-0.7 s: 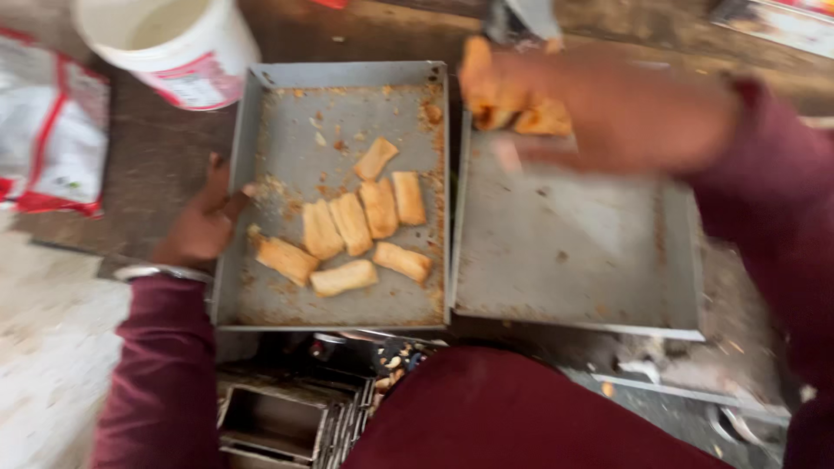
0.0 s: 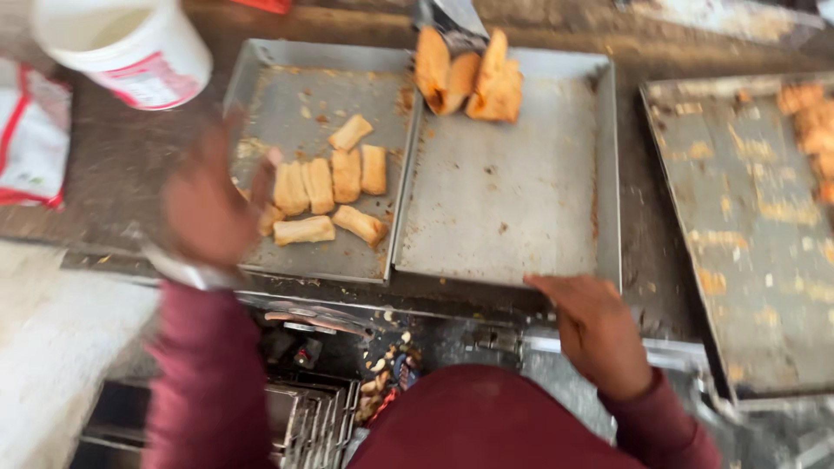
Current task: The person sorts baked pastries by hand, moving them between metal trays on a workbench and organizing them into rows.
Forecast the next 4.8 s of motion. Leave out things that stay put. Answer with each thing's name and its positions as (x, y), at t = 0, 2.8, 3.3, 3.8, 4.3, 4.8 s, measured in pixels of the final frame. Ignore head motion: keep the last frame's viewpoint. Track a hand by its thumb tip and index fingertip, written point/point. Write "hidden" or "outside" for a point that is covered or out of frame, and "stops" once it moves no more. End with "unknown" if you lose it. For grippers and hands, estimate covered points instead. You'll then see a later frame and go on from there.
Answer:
whitish pastry: (304, 231) hidden (293, 241) (267, 229) hidden hidden
right hand: (561, 302)/(531, 277) (556, 290)/(545, 260) (488, 323)/(476, 270) (484, 273)/(488, 215) (478, 245)/(495, 194) (453, 224)/(460, 173)

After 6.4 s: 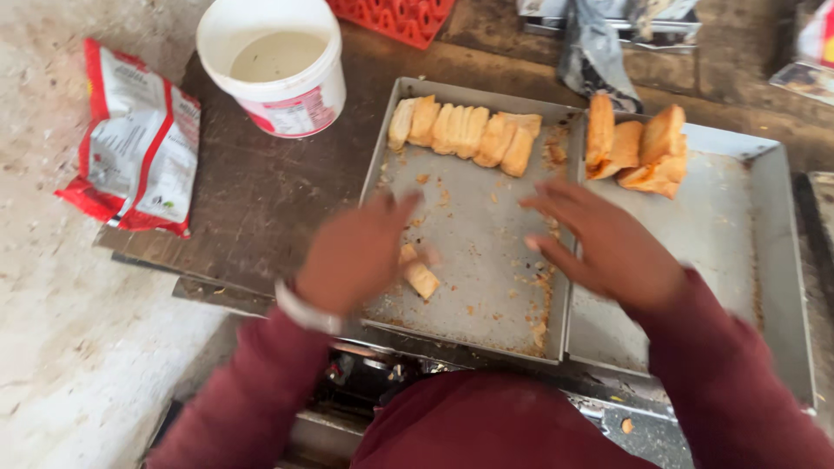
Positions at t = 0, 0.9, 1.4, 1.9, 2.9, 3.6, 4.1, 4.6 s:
left hand: (417, 254)/(416, 195) (546, 161)/(551, 151) (620, 375)/(658, 328) outside outside outside outside outside
right hand: (533, 249)/(526, 208) (623, 340)/(635, 312) outside outside outside outside outside outside

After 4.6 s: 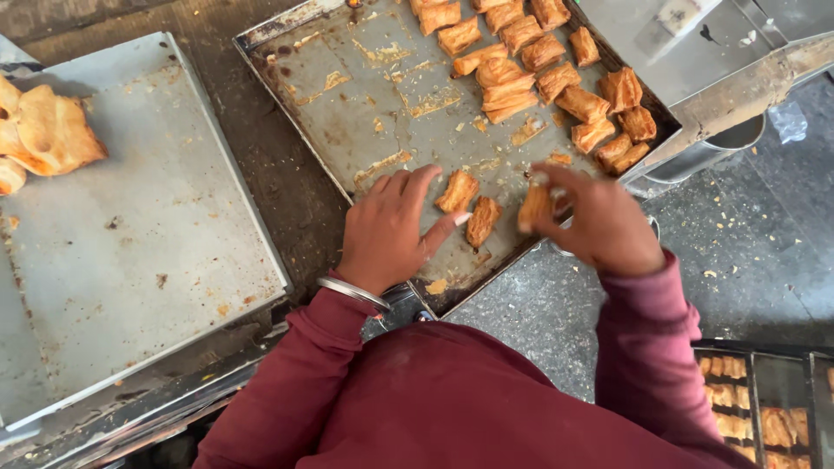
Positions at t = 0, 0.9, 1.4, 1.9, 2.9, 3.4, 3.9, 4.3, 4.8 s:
brown puff pastry: (457, 191) (434, 218) (432, 216) (429, 218) (418, 224) stops
brown puff pastry: (482, 221) (482, 221) (491, 195) (442, 197) (439, 218) stops
brown puff pastry: (534, 208) (490, 207) (493, 211) (485, 198) (472, 208) (472, 208) (472, 208) hidden hidden
bunch of golden pastries: (504, 87) (504, 87) (504, 87) (504, 87) (502, 97) (530, 157) (325, 269) outside outside
left hand: (464, 218)/(437, 167) (462, 259)/(438, 170) (435, 248)/(434, 179) (455, 243)/(444, 175) (443, 249)/(434, 179) (447, 252)/(426, 174) (162, 413)/(86, 377) outside outside
right hand: (516, 224)/(529, 161) (488, 249)/(471, 169) (488, 238)/(465, 171) (495, 229)/(480, 155) (515, 142)/(466, 59) (516, 204)/(522, 98) (320, 339)/(277, 207) outside outside

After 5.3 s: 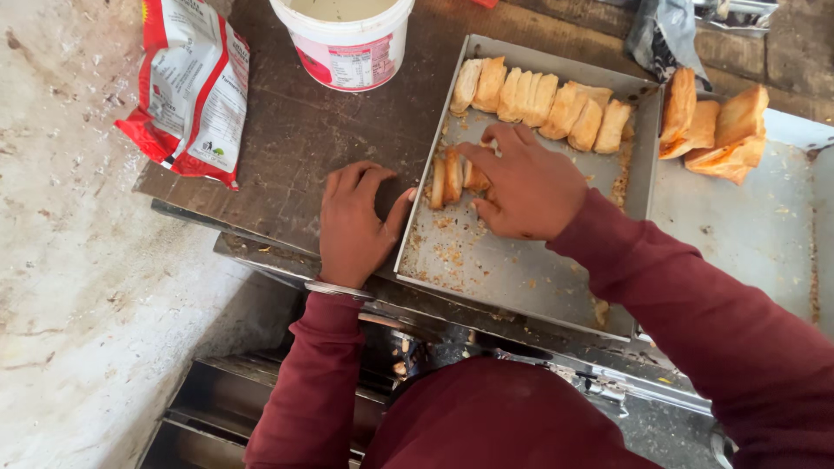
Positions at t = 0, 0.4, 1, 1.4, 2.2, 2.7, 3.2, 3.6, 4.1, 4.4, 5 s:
brown puff pastry: outside outside outside outside outside outside (659, 272) (581, 192) stops
brown puff pastry: outside outside outside outside outside outside (685, 271) (628, 206) (603, 208) stops
brown puff pastry: hidden hidden hidden hidden outside outside (771, 291) (644, 217) (630, 216) stops
bunch of golden pastries: (455, 176) (453, 145) (485, 127) (515, 172) stops
left hand: (412, 192)/(391, 177) (412, 191)/(391, 176) (412, 190)/(394, 176) (398, 185)/(388, 167) outside (787, 429)/(781, 410) (609, 356)/(608, 337) (576, 313)/(556, 279) (588, 324)/(576, 295) outside outside
right hand: (475, 207)/(461, 149) (446, 178)/(453, 130) (511, 176)/(508, 139) (628, 229)/(637, 181) outside outside (674, 314)/(690, 256) (629, 256)/(661, 187) (823, 341)/outside outside outside

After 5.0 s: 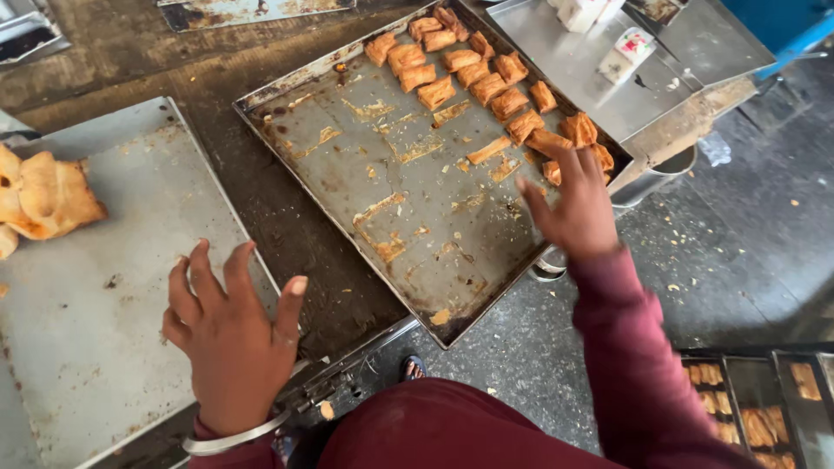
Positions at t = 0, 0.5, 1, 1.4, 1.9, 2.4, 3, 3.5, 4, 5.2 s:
bunch of brown pastries: (541, 139) (504, 108) (505, 103) (503, 81) (131, 258) outside outside (2, 358) outside outside
left hand: (303, 279)/(249, 248) (307, 277)/(246, 251) (303, 280)/(240, 251) (275, 324)/(219, 285) outside outside outside outside outside outside
right hand: (521, 185)/(543, 149) (493, 123)/(517, 91) (491, 113)/(520, 96) (481, 92)/(499, 89) outside outside outside outside outside outside

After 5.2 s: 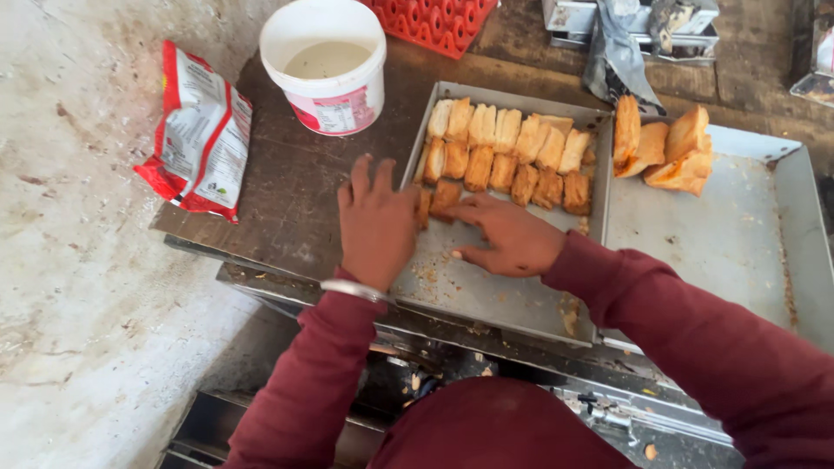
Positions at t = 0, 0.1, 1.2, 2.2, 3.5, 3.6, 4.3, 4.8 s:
handful of golden brown pastries: outside outside outside outside (520, 246) (499, 236) stops
left hand: (409, 218)/(412, 201) (410, 212)/(411, 197) outside outside (504, 274)/(472, 244) (491, 268)/(461, 233) (491, 278)/(470, 241) outside/(827, 331)
right hand: (462, 254)/(445, 214) (465, 256)/(449, 215) outside outside (529, 274)/(529, 225) (504, 264)/(502, 216) outside outside

